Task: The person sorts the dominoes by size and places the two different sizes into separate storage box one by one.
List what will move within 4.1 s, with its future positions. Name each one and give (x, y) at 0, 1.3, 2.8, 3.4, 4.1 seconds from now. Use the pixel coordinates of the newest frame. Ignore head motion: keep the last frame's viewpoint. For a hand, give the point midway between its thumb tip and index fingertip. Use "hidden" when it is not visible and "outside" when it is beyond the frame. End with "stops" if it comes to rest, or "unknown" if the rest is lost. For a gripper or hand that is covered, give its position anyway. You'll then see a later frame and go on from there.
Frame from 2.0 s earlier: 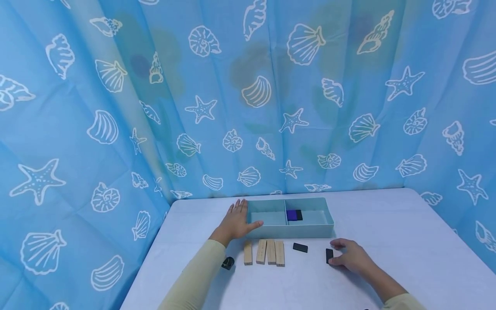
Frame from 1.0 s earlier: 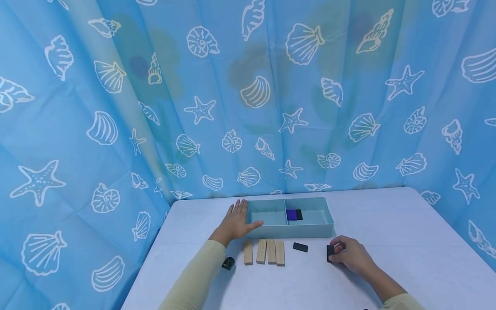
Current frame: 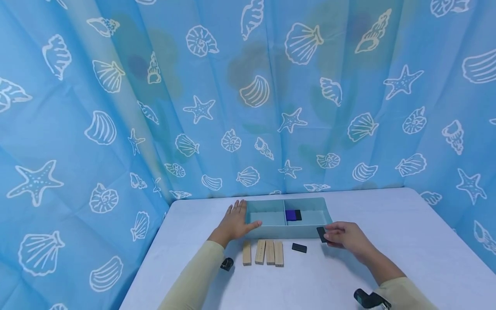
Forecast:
small black domino: (322, 234) (313, 213) (302, 204) (304, 207) (302, 211)
right hand: (325, 229) (317, 209) (308, 201) (311, 205) (309, 208)

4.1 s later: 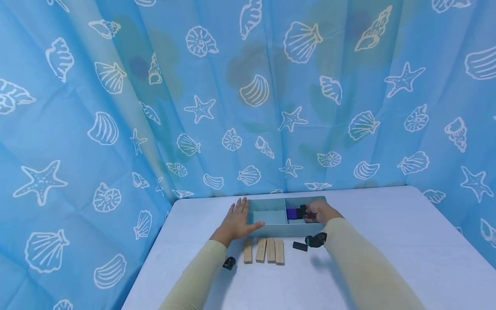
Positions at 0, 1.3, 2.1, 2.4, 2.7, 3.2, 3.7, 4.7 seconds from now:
right hand: (310, 207) (311, 208) (312, 207) (310, 207) (310, 205) (308, 203) (308, 208) (308, 233)

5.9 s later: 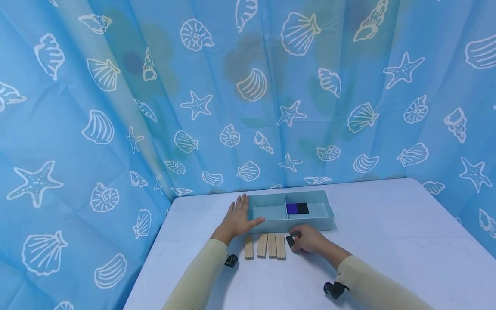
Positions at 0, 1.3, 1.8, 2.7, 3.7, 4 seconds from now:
small black domino: (291, 241) (292, 242) (295, 242) (301, 216) (305, 199) (308, 200)
right hand: (293, 238) (295, 239) (297, 238) (303, 212) (310, 196) (312, 199)

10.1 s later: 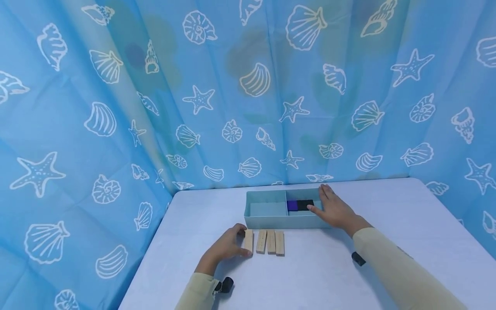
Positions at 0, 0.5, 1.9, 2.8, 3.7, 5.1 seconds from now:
long wooden block: (248, 242) (250, 242) (251, 236) (254, 219) (261, 201) (277, 209)
left hand: (254, 238) (255, 236) (255, 228) (258, 215) (264, 196) (278, 206)

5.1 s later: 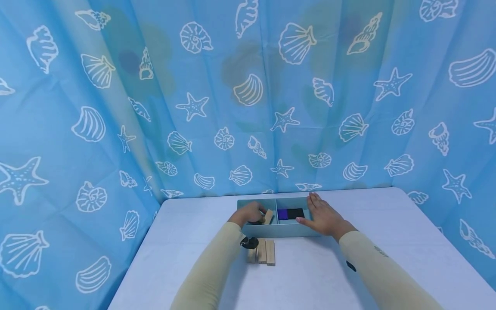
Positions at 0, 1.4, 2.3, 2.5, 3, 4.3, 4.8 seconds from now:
left hand: (269, 214) (273, 214) (273, 214) (273, 214) (273, 213) (264, 211) (259, 219)

